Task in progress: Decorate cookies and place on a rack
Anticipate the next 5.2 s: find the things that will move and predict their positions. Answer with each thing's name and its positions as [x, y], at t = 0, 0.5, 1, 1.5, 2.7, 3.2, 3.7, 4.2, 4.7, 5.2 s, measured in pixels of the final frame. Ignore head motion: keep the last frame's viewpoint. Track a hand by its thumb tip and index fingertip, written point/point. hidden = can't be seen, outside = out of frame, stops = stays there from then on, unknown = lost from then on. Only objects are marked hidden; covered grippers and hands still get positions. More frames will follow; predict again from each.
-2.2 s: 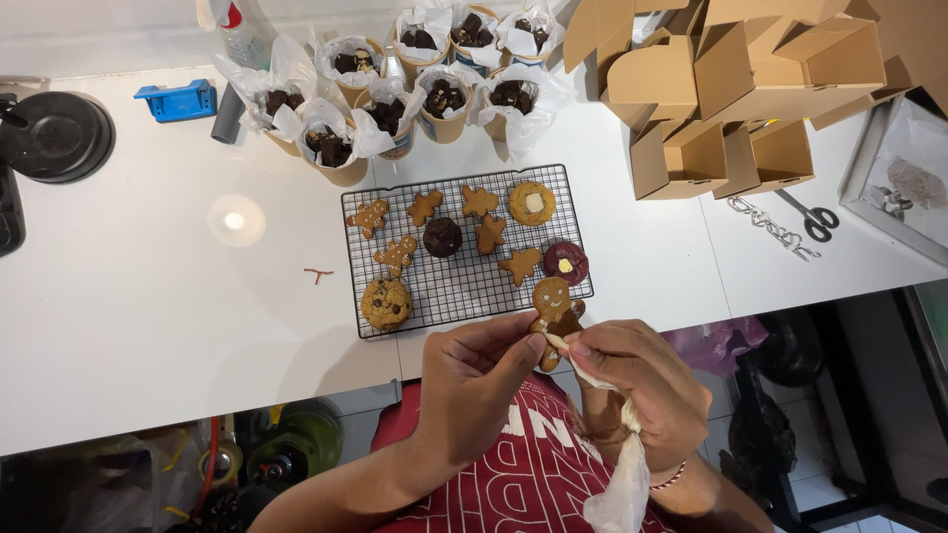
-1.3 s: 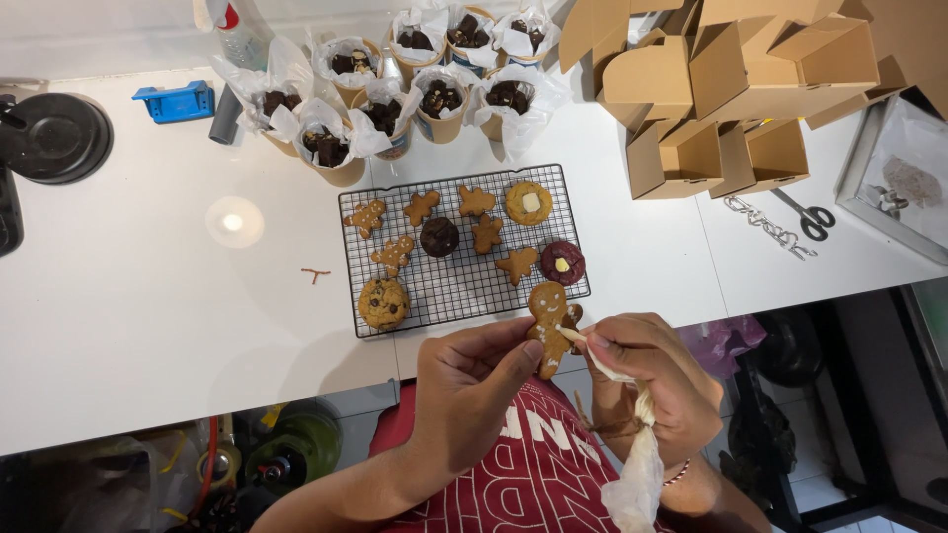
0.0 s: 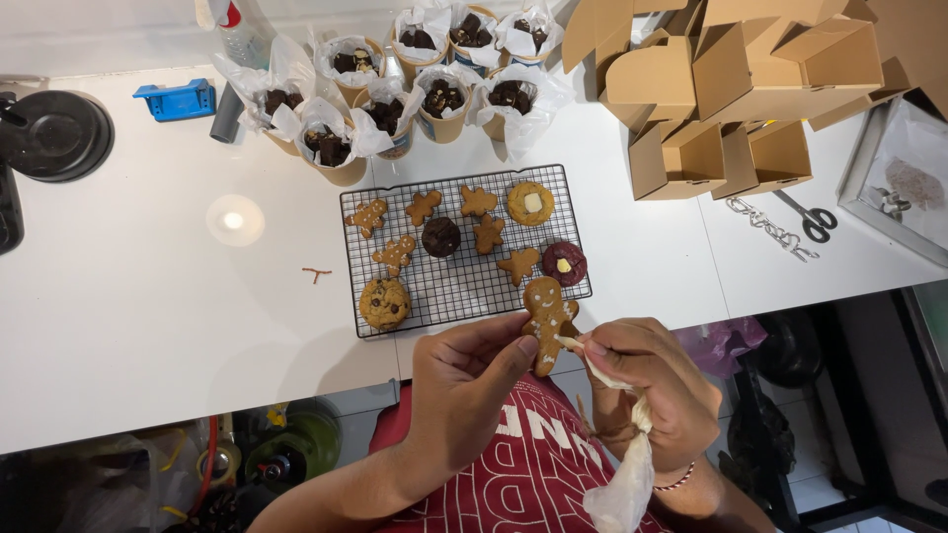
white icing piping bag: [638, 410] [777, 380] [831, 260] [830, 265] [563, 344] [488, 367] [488, 370] [562, 398] [656, 405] [700, 391]
gingerbread man cookie: [548, 323] [494, 299] [441, 301] [447, 287] [439, 285] stops
left hand: [534, 342]/[535, 315] [471, 311]/[488, 302] [436, 302]/[437, 296] [438, 276]/[437, 300] [525, 349]/[528, 304] [445, 348]/[457, 350] [434, 362]/[447, 344] [516, 356]/[515, 364] [614, 347]/[619, 348] [658, 342]/[655, 331]
right hand: [583, 361]/[586, 349] [703, 310]/[728, 308] [837, 266]/[834, 274] [829, 254]/[814, 251] [525, 319]/[525, 320] [450, 373]/[461, 332] [453, 358]/[459, 350] [510, 356]/[521, 353] [602, 349]/[610, 348] [646, 341]/[660, 331]

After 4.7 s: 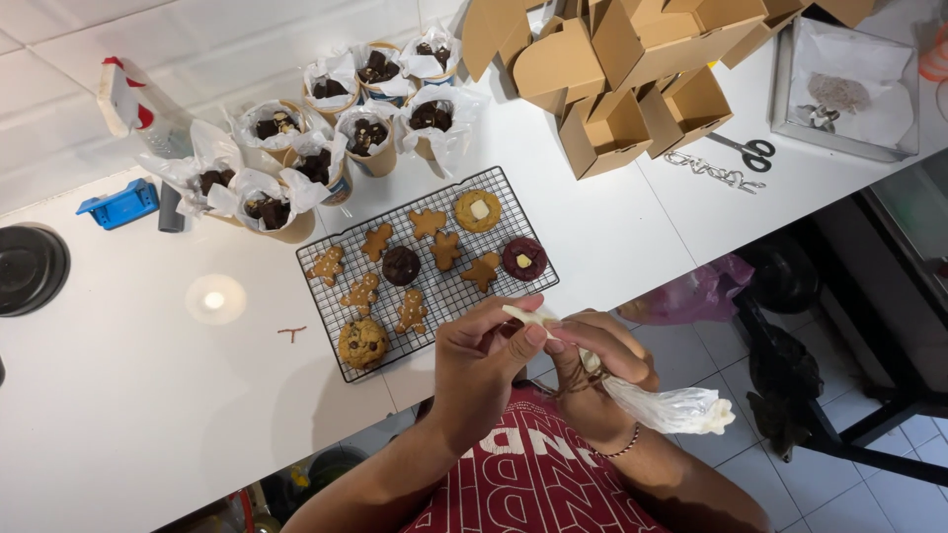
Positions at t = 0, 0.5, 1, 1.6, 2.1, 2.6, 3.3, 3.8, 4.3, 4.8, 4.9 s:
white icing piping bag: [600, 373] [637, 349] [622, 369] [759, 285] [792, 248] [799, 232] [642, 315] [539, 416] [512, 450] [520, 442] [524, 440]
gingerbread man cookie: [481, 271] [481, 271] [481, 271] [481, 271] [481, 271] [481, 271] [488, 278] [452, 336] [424, 367] [432, 361] [434, 360]
left hand: [545, 329]/[552, 329] [586, 313]/[581, 304] [583, 310]/[591, 325] [492, 297]/[480, 285] [492, 286]/[470, 265] [491, 287]/[464, 258] [497, 289]/[483, 254] [452, 346]/[446, 322] [421, 375]/[420, 354] [425, 372]/[423, 352] [426, 371]/[427, 349]
right hand: [544, 333]/[549, 330] [581, 315]/[590, 303] [579, 329]/[587, 306] [726, 264]/[734, 270] [765, 232]/[770, 225] [768, 219]/[765, 210] [574, 303]/[576, 276] [482, 366]/[484, 345] [468, 400]/[464, 383] [471, 394]/[471, 381] [475, 391]/[476, 380]

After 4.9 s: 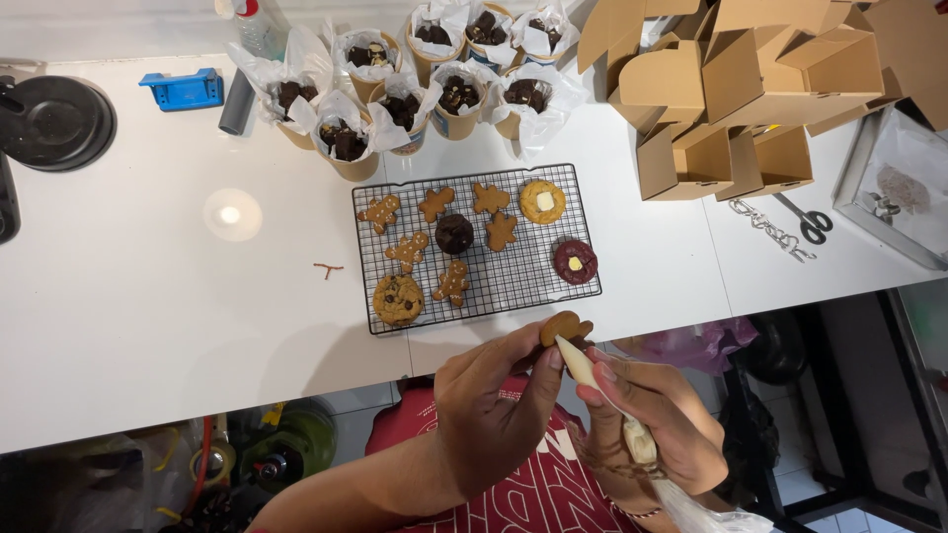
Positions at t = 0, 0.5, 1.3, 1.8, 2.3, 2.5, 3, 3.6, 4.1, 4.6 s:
white icing piping bag: [640, 441] [642, 445] [639, 450] [655, 441] [649, 448] [650, 449] [653, 451] [666, 449] [652, 438] [661, 436]
left hand: [550, 347]/[556, 324] [553, 350]/[555, 325] [554, 352]/[551, 330] [564, 349]/[554, 337] [566, 358]/[551, 338] stops
right hand: [589, 380]/[595, 368] [583, 381]/[598, 364] [577, 394]/[600, 372] [591, 369]/[612, 361] [584, 375]/[597, 357] [587, 377]/[598, 362] [578, 395]/[597, 365] [602, 374]/[614, 366] [581, 393]/[591, 359] [584, 377]/[594, 361]

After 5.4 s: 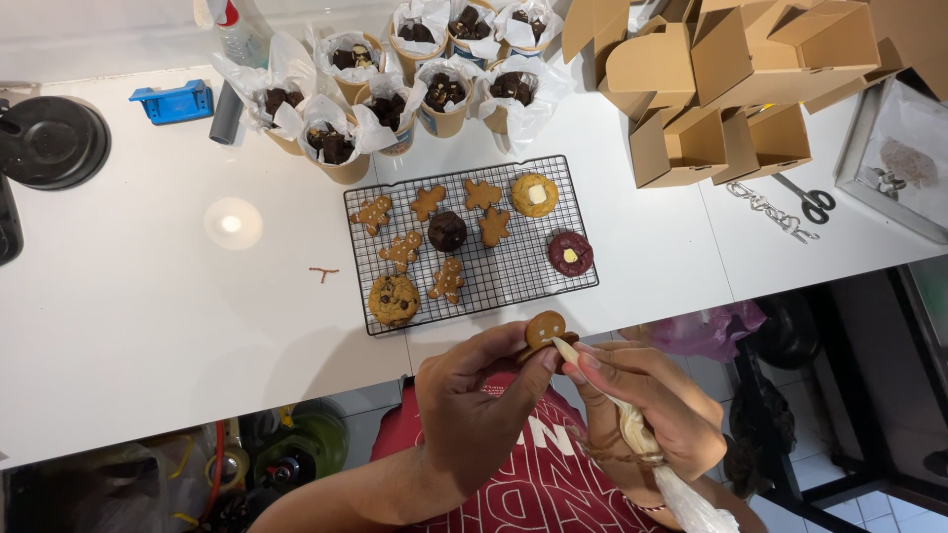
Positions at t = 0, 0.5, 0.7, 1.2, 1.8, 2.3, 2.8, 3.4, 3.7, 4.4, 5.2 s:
white icing piping bag: [638, 435] [635, 437] [647, 427] [637, 427] [639, 437] [643, 446] [656, 442] [660, 433] [666, 427] [650, 409] [632, 414]
gingerbread man cookie: [547, 341] [542, 339] [538, 332] [541, 334] [541, 334] [539, 331] [540, 327] [541, 330] [543, 327] [553, 306] [560, 311]
left hand: [549, 356]/[534, 329] [548, 351]/[535, 319] [539, 347]/[524, 310] [544, 351]/[529, 315] [544, 353]/[527, 314] [542, 349]/[526, 310] [543, 341]/[527, 301] [541, 341]/[527, 300] [544, 339]/[530, 299] [547, 333]/[539, 285] [550, 340]/[548, 289]
right hand: [571, 398]/[579, 354] [583, 392]/[586, 356] [578, 364]/[590, 347] [579, 391]/[586, 351] [567, 373]/[583, 358] [572, 393]/[585, 369] [582, 410]/[580, 373] [590, 401]/[589, 361] [589, 378]/[591, 358] [568, 356]/[584, 339] [563, 350]/[570, 345]

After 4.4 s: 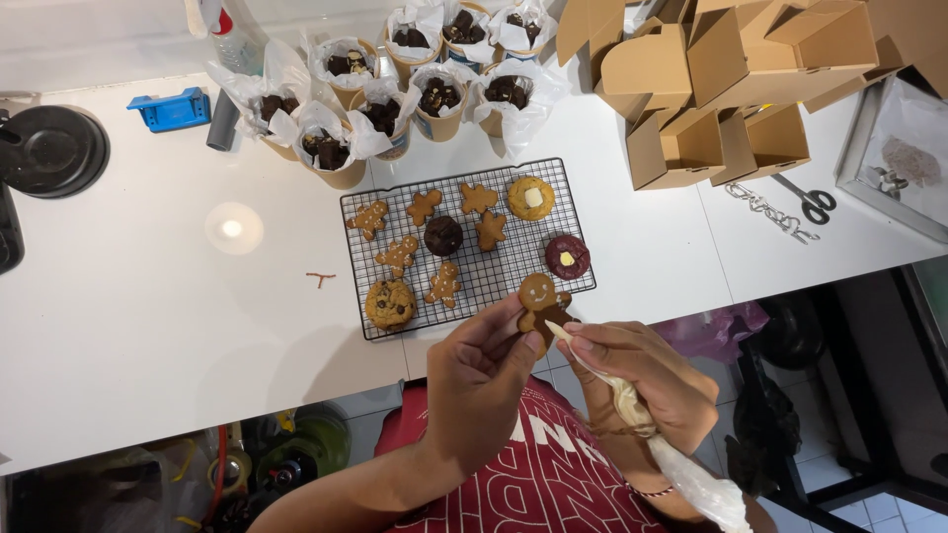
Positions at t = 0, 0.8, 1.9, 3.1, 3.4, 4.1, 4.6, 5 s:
white icing piping bag: [638, 417] [620, 422] [652, 423] [633, 378] [605, 390] [604, 396] [643, 401] [666, 390]
gingerbread man cookie: [544, 312] [549, 317] [540, 314] [213, 338] [258, 333] [283, 334] [391, 320] [470, 301]
left hand: [537, 340]/[530, 291] [540, 347]/[538, 295] [524, 341]/[517, 293] [194, 368]/[187, 331] [236, 363]/[235, 320] [258, 361]/[262, 326] [361, 345]/[370, 304] [448, 322]/[449, 277]
right hand: [557, 364]/[572, 347] [551, 357]/[558, 352] [592, 393]/[595, 356] [584, 319]/[607, 286] [559, 338]/[578, 310] [564, 335]/[594, 291] [615, 331]/[613, 321] [595, 342]/[607, 313]

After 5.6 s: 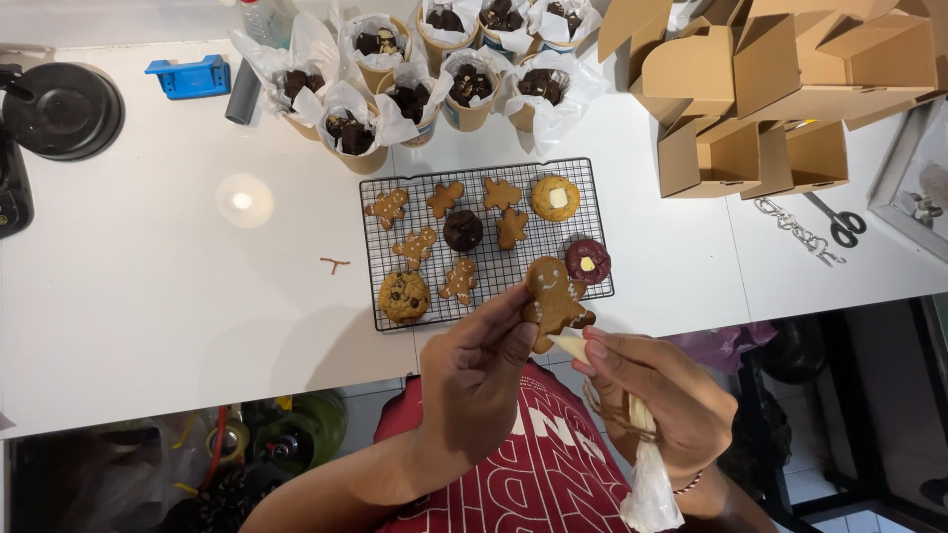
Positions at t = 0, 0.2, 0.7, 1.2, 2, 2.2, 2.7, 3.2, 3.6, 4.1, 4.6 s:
white icing piping bag: [643, 423] [642, 422] [636, 428] [637, 439] [664, 434] [662, 436] [663, 441] [656, 445] [656, 443] [681, 416] [871, 306]
gingerbread man cookie: [554, 302] [555, 301] [553, 307] [550, 310] [559, 329] [559, 333] [560, 334] [554, 329] [554, 327] [540, 302] [507, 290]
left hand: [530, 330]/[524, 282] [532, 329]/[523, 285] [529, 334]/[523, 292] [525, 336]/[518, 292] [535, 354]/[532, 311] [537, 358]/[533, 312] [535, 361]/[535, 316] [529, 356]/[524, 310] [531, 355]/[525, 310] [521, 325]/[512, 281] [497, 298]/[495, 281]
right hand: [588, 369]/[598, 343] [593, 371]/[598, 341] [573, 376]/[583, 353] [578, 383]/[584, 362] [599, 373]/[615, 358] [601, 376]/[612, 359] [603, 379]/[611, 363] [593, 382]/[603, 367] [598, 381]/[601, 370] [621, 350]/[629, 345] [839, 284]/[856, 257]

